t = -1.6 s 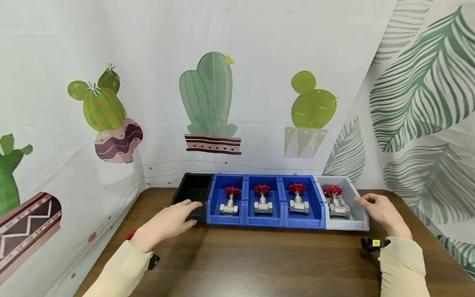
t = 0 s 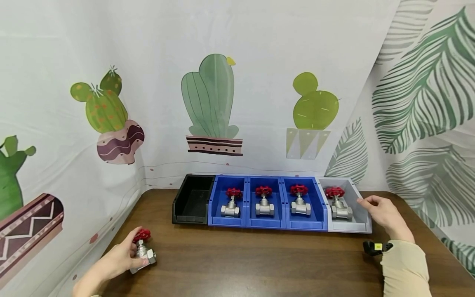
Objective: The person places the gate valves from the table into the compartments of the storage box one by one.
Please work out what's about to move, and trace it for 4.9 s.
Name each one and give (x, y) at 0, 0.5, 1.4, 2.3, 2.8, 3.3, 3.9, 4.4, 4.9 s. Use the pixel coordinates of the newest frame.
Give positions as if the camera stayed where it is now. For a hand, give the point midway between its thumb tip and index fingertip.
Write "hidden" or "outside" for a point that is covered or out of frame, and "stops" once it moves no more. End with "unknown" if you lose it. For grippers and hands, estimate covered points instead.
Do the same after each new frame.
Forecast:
silver gate valve with red handwheel: (143, 254) (145, 251) (150, 238) (190, 196) (199, 196) (203, 198) (201, 200) stops
left hand: (145, 246) (150, 246) (157, 234) (193, 193) (202, 194) (205, 197) stops

